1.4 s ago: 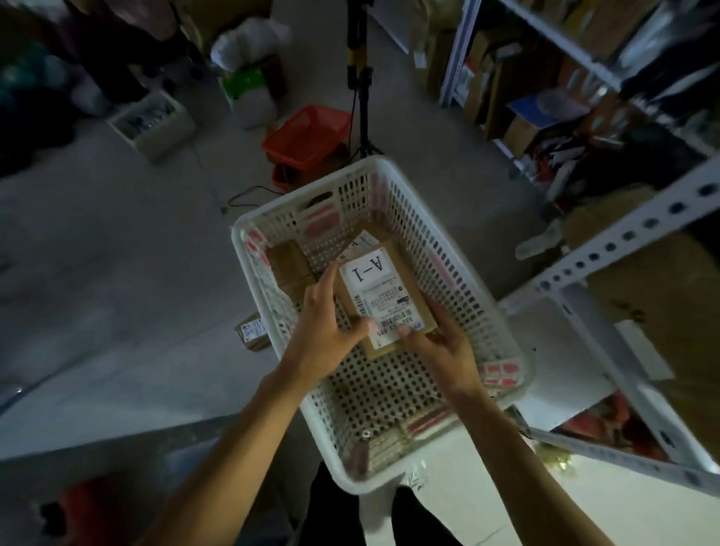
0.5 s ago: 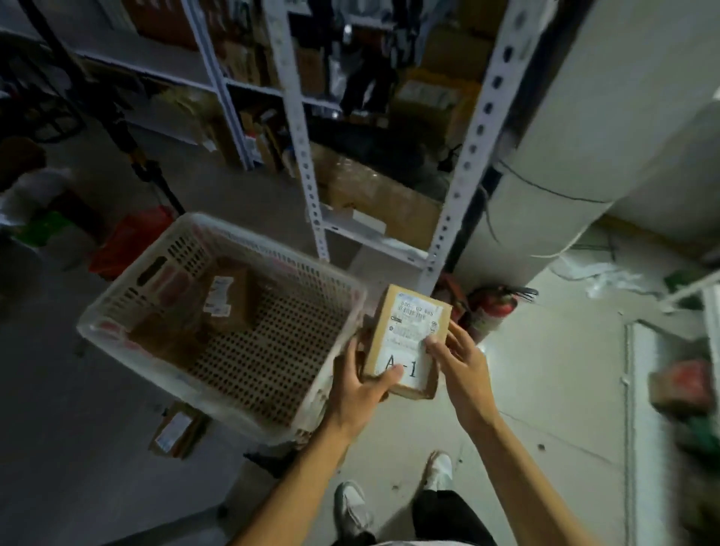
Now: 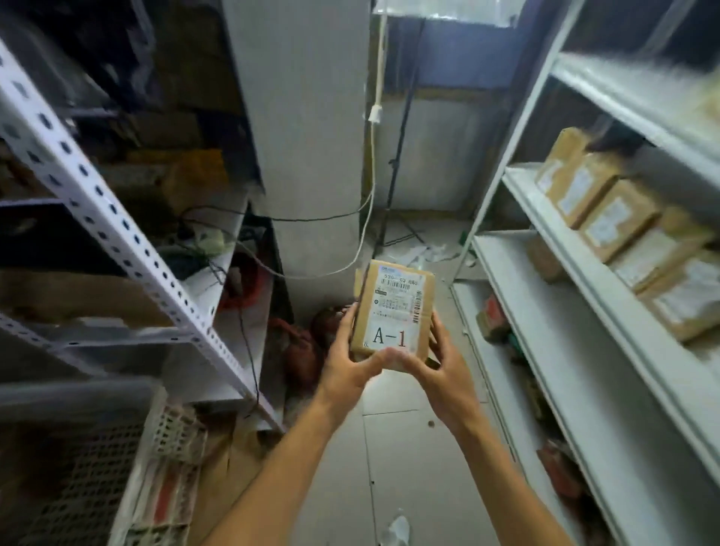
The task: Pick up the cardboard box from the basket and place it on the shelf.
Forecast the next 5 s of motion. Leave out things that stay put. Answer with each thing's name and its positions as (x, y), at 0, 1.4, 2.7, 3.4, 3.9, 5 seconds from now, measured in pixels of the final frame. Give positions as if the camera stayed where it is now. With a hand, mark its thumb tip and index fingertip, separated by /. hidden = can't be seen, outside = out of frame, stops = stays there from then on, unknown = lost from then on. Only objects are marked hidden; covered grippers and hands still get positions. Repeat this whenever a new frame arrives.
small cardboard box labeled A-1: (394, 312) (669, 38) (700, 36) hidden hidden hidden
left hand: (402, 354)/(364, 305) (622, 87)/(646, 35) (665, 76)/(683, 53) outside unknown
right hand: (390, 350)/(419, 301) (653, 70)/(706, 36) (685, 103)/(714, 90) outside unknown

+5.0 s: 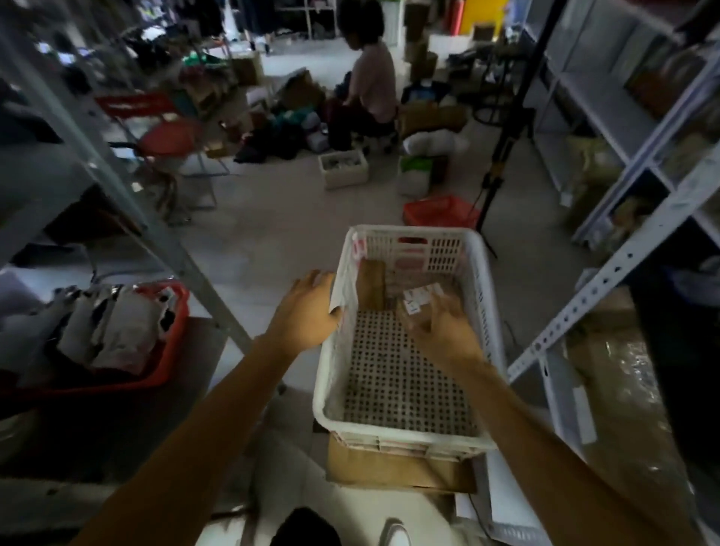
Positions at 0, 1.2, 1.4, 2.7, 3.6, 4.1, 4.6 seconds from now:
large cardboard box labeled A-1: (425, 302) (429, 295) (428, 301) (414, 289) outside hidden hidden
left hand: (339, 305)/(331, 271) (399, 312)/(411, 287) (398, 323)/(410, 298) (378, 341)/(397, 275) outside unknown
right hand: (415, 324)/(426, 296) (411, 315)/(434, 318) (406, 314)/(431, 320) (386, 343)/(464, 311) unknown

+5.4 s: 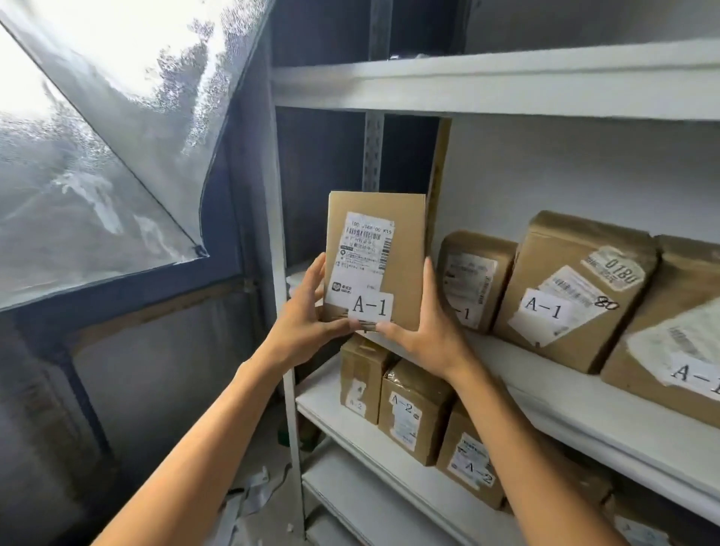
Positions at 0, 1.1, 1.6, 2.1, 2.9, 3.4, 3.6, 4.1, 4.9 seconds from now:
large cardboard box labeled A-1: (375, 259) (389, 240) (390, 243) hidden hidden hidden hidden hidden hidden
left hand: (361, 322)/(338, 253) (362, 288)/(366, 249) (422, 368)/(437, 328) outside unknown
right hand: (374, 322)/(429, 252) (400, 309)/(423, 285) (477, 377)/(511, 372) unknown

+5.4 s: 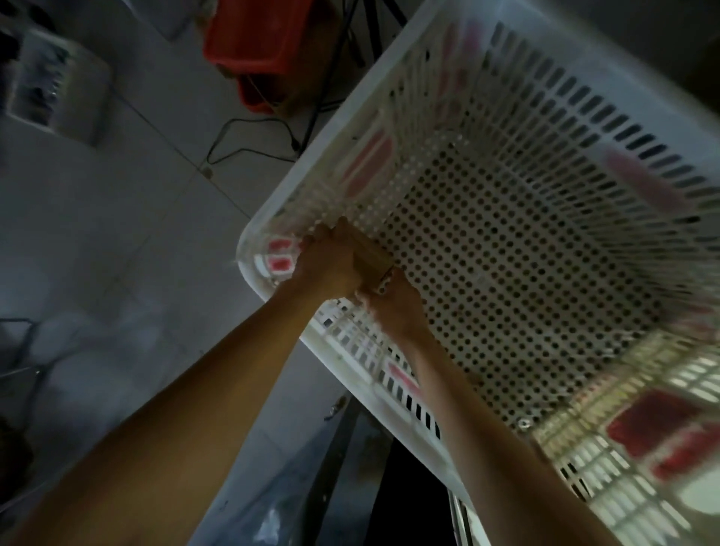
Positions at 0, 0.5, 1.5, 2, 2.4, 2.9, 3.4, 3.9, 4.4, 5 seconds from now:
medium cardboard box labeled A-1 with a pen mark: (364, 258) (467, 283) (490, 307) (503, 290) (608, 334) outside outside hidden hidden hidden
left hand: (353, 279)/(339, 216) (477, 334)/(445, 282) (510, 313)/(475, 264) (533, 326)/(494, 308) outside unknown
right hand: (362, 296)/(369, 286) (483, 305)/(498, 261) (534, 314)/(554, 301) (545, 336)/(572, 316) outside unknown

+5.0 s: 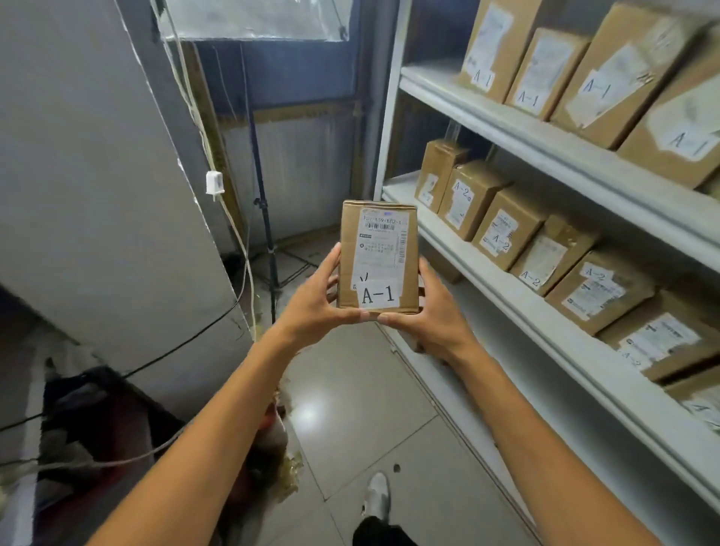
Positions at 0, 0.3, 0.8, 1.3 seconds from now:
medium cardboard box labeled A-1 with a pen mark: (379, 257) (413, 132) (429, 30) (433, 24)
left hand: (375, 316)/(347, 242) (405, 184)/(389, 114) (414, 77)/(406, 14) (420, 64)/(415, 11)
right hand: (370, 315)/(399, 254) (405, 186)/(434, 138) (421, 78)/(453, 31) (429, 65)/(460, 24)

